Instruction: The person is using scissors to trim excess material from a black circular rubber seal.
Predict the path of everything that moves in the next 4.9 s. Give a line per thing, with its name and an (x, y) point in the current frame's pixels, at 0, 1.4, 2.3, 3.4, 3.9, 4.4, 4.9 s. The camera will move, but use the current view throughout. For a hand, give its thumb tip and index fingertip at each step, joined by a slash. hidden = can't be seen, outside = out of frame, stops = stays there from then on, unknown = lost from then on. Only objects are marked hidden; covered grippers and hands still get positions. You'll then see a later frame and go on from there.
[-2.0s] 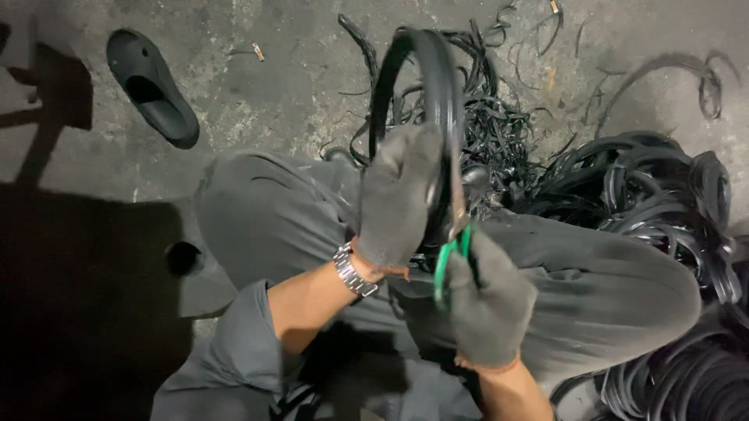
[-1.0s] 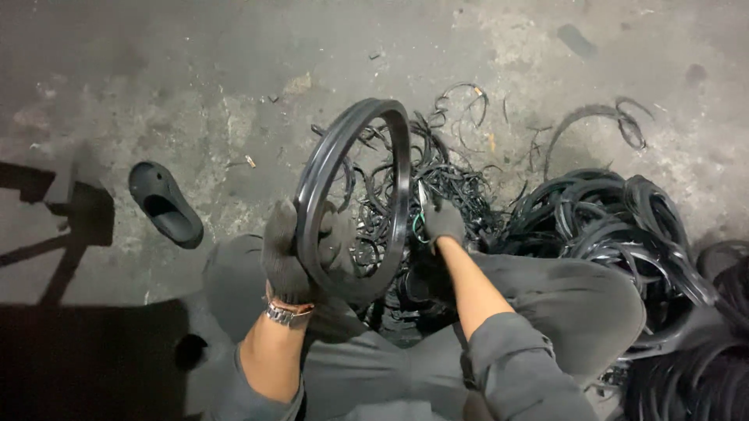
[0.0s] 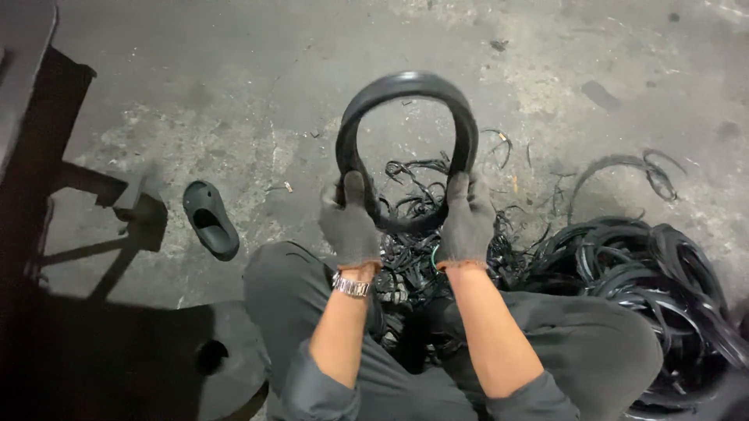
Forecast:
black circular rubber seal: (407, 152) (420, 206) (425, 195) (406, 211) (438, 219) (405, 236) (345, 204)
left hand: (352, 176)/(359, 190) (404, 193)/(426, 208) (423, 211)/(424, 209) (432, 218)/(444, 224) (432, 218)/(446, 235) (380, 178)/(410, 202) (344, 177)/(381, 194)
right hand: (462, 177)/(460, 168) (495, 176)/(480, 186) (438, 214)/(448, 212) (466, 217)/(457, 227) (441, 234)/(460, 247) outside/(419, 420) (517, 244)/(520, 239)

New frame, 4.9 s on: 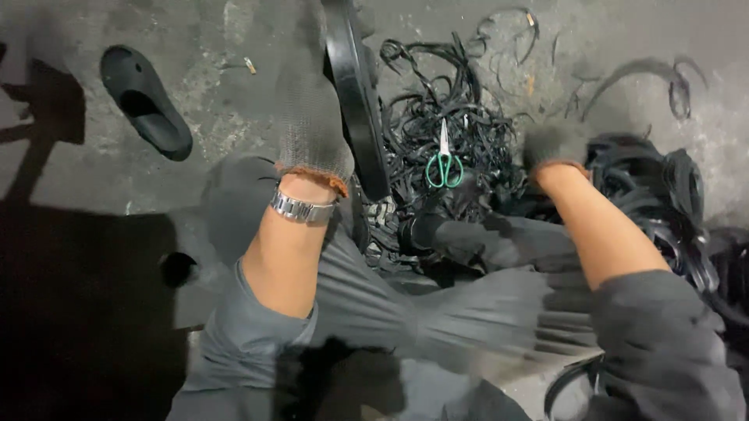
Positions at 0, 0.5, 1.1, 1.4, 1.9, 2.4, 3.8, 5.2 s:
black circular rubber seal: (355, 96) (387, 107) (387, 117) (387, 117) (368, 117) (349, 114) (357, 109) (359, 109)
green-handled scissors: (444, 158) (454, 164) (438, 74) (460, 164) (439, 199) (433, 204) (428, 204) (447, 176)
left hand: (358, 52)/(405, 85) (350, 56)/(399, 79) (343, 62)/(401, 76) (345, 72)/(401, 74) (311, 77)/(376, 79) (286, 73)/(361, 79) (296, 66)/(372, 71) (302, 70)/(371, 68)
right hand: (536, 161)/(539, 155) (453, 187)/(460, 190) (500, 162)/(511, 153) (483, 224)/(492, 191) (452, 252)/(481, 216) (447, 255)/(476, 216) (449, 251)/(476, 213) (467, 230)/(486, 203)

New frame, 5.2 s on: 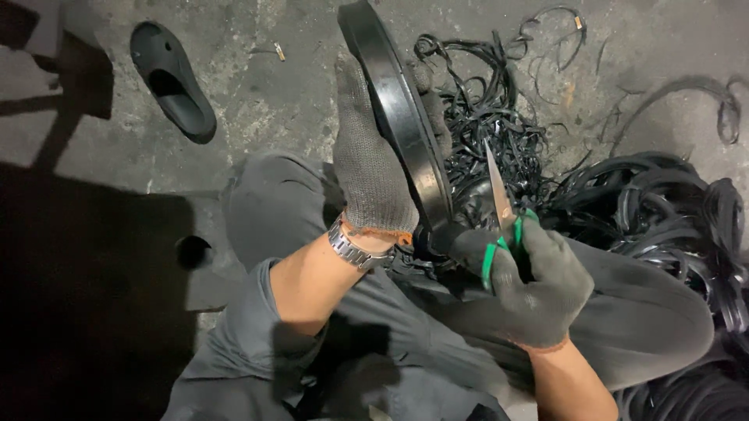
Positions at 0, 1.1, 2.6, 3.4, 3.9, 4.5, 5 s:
black circular rubber seal: (398, 117) (399, 125) (395, 109) (408, 114) (414, 118) (422, 123) (427, 120)
green-handled scissors: (506, 218) (472, 237) (479, 236) (482, 234) (478, 233) (480, 227) (490, 230)
left hand: (342, 72)/(414, 73) (341, 79)/(418, 88) (352, 78)/(415, 75) (370, 96)/(425, 93) (372, 91)/(433, 94) (396, 112)/(449, 124) (404, 115)/(445, 119)
right hand: (494, 246)/(517, 220) (466, 261)/(503, 228) (470, 260)/(505, 230) (472, 262)/(509, 232) (471, 261)/(506, 226) (467, 259)/(509, 224) (480, 260)/(511, 233)

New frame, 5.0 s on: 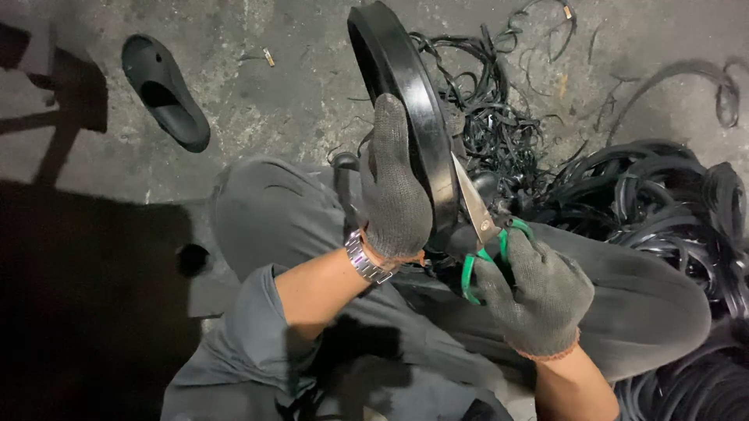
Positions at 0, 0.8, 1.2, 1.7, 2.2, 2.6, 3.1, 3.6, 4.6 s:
black circular rubber seal: (415, 119) (413, 124) (385, 112) (389, 118) (386, 113) (395, 113) (406, 113) (419, 117) (446, 138)
green-handled scissors: (485, 227) (487, 234) (475, 236) (471, 234) (470, 235) (472, 234) (477, 233) (485, 231) (504, 210)
left hand: (392, 116)/(434, 117) (380, 89)/(432, 96) (339, 65)/(402, 75) (338, 72)/(401, 75) (345, 89)/(401, 85) (357, 94)/(410, 94) (380, 117)/(398, 100) (413, 122)/(454, 122) (427, 98)/(472, 121)
right hand: (475, 258)/(505, 230) (490, 265)/(506, 235) (473, 263)/(496, 232) (464, 259)/(495, 231) (463, 258)/(496, 230) (465, 259)/(499, 233) (469, 262)/(500, 235) (478, 264)/(508, 234) (507, 236)/(517, 204)

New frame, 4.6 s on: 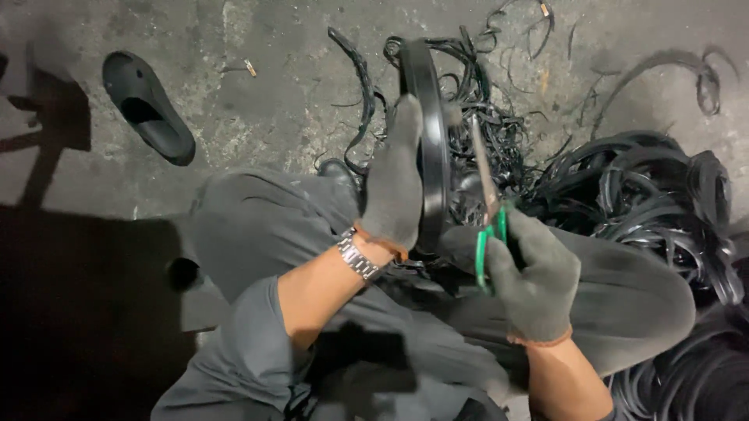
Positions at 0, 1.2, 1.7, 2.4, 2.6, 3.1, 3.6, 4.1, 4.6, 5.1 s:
black circular rubber seal: (428, 143) (366, 123) (372, 121) (390, 123) (393, 126) (398, 132) (407, 131) (443, 170) (410, 135) (362, 121)
green-handled scissors: (491, 210) (457, 239) (458, 238) (464, 234) (465, 233) (470, 225) (479, 215) (587, 182) (483, 213) (460, 235)
left hand: (406, 105)/(453, 124) (318, 87)/(372, 89) (327, 93)/(391, 96) (367, 117)/(409, 121) (381, 126)/(408, 123) (399, 129)/(432, 134) (419, 133)/(446, 153) (437, 138)/(464, 150) (374, 95)/(432, 105) (310, 83)/(380, 93)
right hand: (495, 236)/(504, 205) (454, 265)/(484, 236) (452, 266)/(483, 237) (460, 265)/(487, 238) (461, 265)/(488, 237) (468, 258)/(494, 232) (475, 248)/(499, 221) (593, 208)/(550, 191) (484, 244)/(500, 215) (461, 262)/(489, 226)

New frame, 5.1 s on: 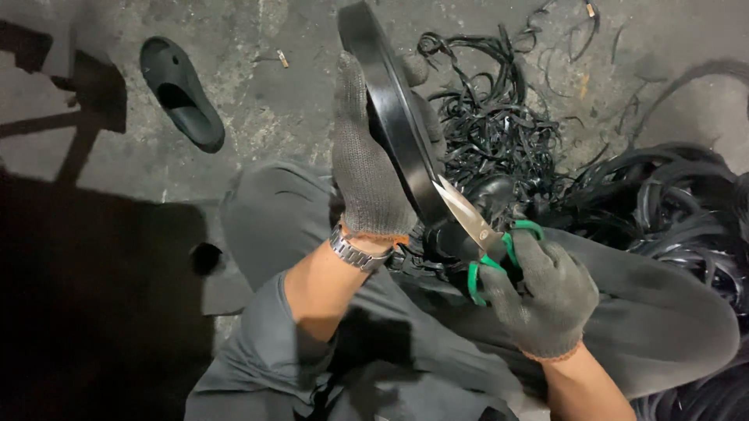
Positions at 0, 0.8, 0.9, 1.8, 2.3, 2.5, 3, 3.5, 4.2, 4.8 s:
black circular rubber seal: (393, 115) (394, 119) (397, 116) (410, 115) (422, 118) (421, 121) (426, 125) (455, 131) (436, 126) (387, 116)
green-handled scissors: (483, 236) (479, 235) (479, 236) (486, 231) (493, 228) (494, 225) (501, 220) (567, 188) (506, 213) (478, 237)
left hand: (343, 74)/(413, 86) (354, 87)/(409, 82) (362, 92)/(410, 87) (398, 116)/(422, 111) (416, 129)/(427, 107) (424, 130)/(439, 109) (439, 129)/(463, 142) (468, 136)/(497, 148) (396, 79)/(457, 89) (329, 70)/(406, 76)
right hand: (483, 263)/(515, 229) (473, 260)/(511, 230) (474, 263)/(512, 231) (477, 262)/(514, 232) (484, 259)/(521, 230) (488, 257)/(521, 230) (496, 255)/(525, 226) (554, 223)/(557, 199) (505, 242)/(521, 209) (476, 265)/(503, 233)

